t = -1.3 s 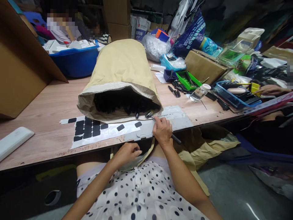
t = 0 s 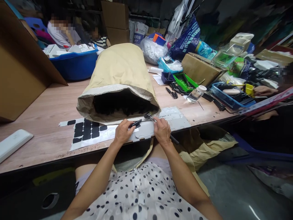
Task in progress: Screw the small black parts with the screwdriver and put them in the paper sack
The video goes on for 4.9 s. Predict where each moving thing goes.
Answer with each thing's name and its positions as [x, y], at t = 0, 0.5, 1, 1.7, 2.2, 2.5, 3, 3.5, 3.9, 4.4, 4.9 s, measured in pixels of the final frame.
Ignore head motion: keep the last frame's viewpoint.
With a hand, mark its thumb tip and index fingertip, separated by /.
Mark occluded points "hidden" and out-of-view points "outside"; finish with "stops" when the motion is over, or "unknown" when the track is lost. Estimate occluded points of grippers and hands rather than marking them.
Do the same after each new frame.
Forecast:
small metal hammer with dark handle: [153, 120] [144, 124] [144, 124] [142, 125] [145, 122] [150, 119] [150, 119] [150, 119] [150, 119] [149, 118] [152, 117]
small black plastic part: [136, 123] [134, 126] [134, 126] [133, 125] [134, 125] [135, 125] [147, 152] hidden hidden hidden hidden
left hand: [133, 126]/[134, 124] [134, 128]/[135, 127] [133, 128]/[135, 127] [133, 128]/[135, 126] [133, 128]/[134, 125] [134, 127]/[134, 125] [144, 153]/[145, 154] [133, 158]/[134, 157] [131, 114]/[130, 115] [129, 126]/[129, 125] [134, 127]/[134, 125]
right hand: [156, 123]/[152, 118] [148, 128]/[142, 123] [148, 129]/[142, 124] [147, 129]/[141, 124] [149, 126]/[144, 121] [154, 121]/[150, 118] [153, 122]/[150, 118] [153, 122]/[151, 118] [153, 122]/[150, 118] [152, 122]/[150, 118] [154, 120]/[152, 118]

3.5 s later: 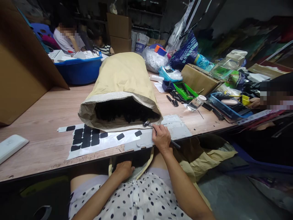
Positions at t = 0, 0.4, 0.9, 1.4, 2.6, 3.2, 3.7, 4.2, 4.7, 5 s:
small black plastic part: hidden hidden [133, 130] [137, 131] [137, 132] [144, 142] hidden hidden hidden hidden
small black plastic part: hidden hidden [135, 123] [135, 123] [135, 123] [135, 123] [135, 123] [135, 125] [135, 133] [135, 132]
left hand: [133, 167]/[133, 166] [132, 121]/[131, 121] [130, 133]/[130, 132] [135, 134]/[135, 132] [135, 134]/[135, 133] [140, 145]/[139, 150] [126, 167]/[126, 167] [138, 124]/[133, 125] [132, 135]/[133, 133] [133, 136]/[134, 133]

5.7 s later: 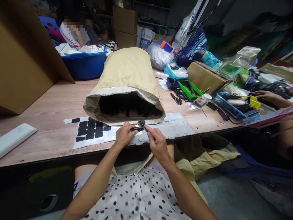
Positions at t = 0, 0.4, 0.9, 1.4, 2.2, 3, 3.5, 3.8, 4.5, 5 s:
small metal hammer with dark handle: [145, 127] [143, 129] [142, 129] [147, 127] [149, 127] [142, 129] [140, 130] [147, 127] [142, 128] [153, 126]
right hand: [148, 132]/[142, 126] [147, 133]/[141, 127] [146, 134]/[140, 129] [150, 132]/[144, 126] [152, 131]/[147, 125] [146, 134]/[140, 128] [146, 135]/[139, 129] [151, 132]/[145, 127] [146, 134]/[140, 128] [156, 130]/[152, 125]

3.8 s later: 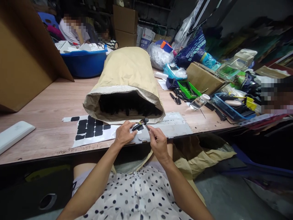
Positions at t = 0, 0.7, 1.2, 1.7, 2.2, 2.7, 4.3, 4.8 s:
small metal hammer with dark handle: [147, 126] [142, 127] [153, 126] [155, 123] [151, 125] [145, 129] [153, 122] [152, 123]
left hand: [135, 131]/[137, 125] [135, 128]/[137, 126] [133, 125]/[135, 126] [131, 122]/[132, 130] [135, 129]/[137, 127] [136, 129]/[137, 129] [141, 163]/[154, 160] unknown
right hand: [151, 131]/[145, 126] [146, 133]/[140, 127] [156, 129]/[151, 124] [157, 126]/[153, 122] [154, 130]/[149, 124] [150, 134]/[143, 127] [156, 125]/[153, 122] [154, 125]/[152, 121]

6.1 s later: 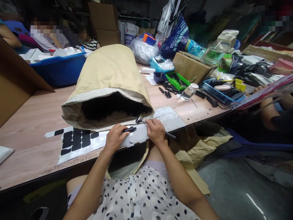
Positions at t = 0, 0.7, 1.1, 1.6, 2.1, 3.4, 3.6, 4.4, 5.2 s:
small metal hammer with dark handle: [144, 122] [136, 128] [132, 130] [145, 122] [145, 122] [144, 122] [144, 121] [136, 128] [143, 123]
small black plastic part: [130, 130] [128, 129] [127, 130] [130, 128] [130, 157] hidden hidden hidden hidden
left hand: [126, 130]/[127, 128] [128, 132]/[129, 129] [128, 132]/[130, 130] [128, 130]/[129, 129] [128, 160]/[130, 159] [124, 131]/[125, 130] [126, 131]/[128, 129] [129, 131]/[130, 129] [129, 131]/[129, 130]
right hand: [147, 124]/[144, 120] [142, 133]/[134, 127] [138, 135]/[131, 130] [149, 122]/[144, 120] [148, 123]/[144, 120] [146, 123]/[143, 120] [147, 123]/[144, 120] [142, 132]/[134, 127] [146, 123]/[142, 121]

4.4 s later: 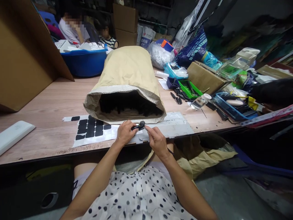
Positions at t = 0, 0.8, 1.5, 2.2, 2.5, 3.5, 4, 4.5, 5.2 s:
small metal hammer with dark handle: [145, 127] [151, 123] [150, 123] [154, 124] [153, 123] [149, 126] [143, 129] [144, 127] [150, 123]
small black plastic part: [136, 127] [138, 127] [136, 154] hidden hidden hidden hidden hidden hidden
small black plastic part: hidden hidden hidden hidden hidden [136, 128] [134, 129] [135, 128] [141, 155]
left hand: [136, 128]/[137, 127] [136, 129]/[137, 128] [133, 156]/[134, 157] [150, 125]/[151, 126] [148, 120]/[149, 120] [133, 130]/[135, 128] [134, 130]/[136, 128] [134, 130]/[136, 128] [139, 157]/[141, 155]
right hand: [150, 131]/[143, 126] [154, 124]/[150, 121] [153, 125]/[150, 122] [152, 127]/[148, 124] [152, 127]/[148, 124] [151, 129]/[147, 126] [147, 134]/[141, 127] [147, 130]/[142, 124] [152, 125]/[149, 120]

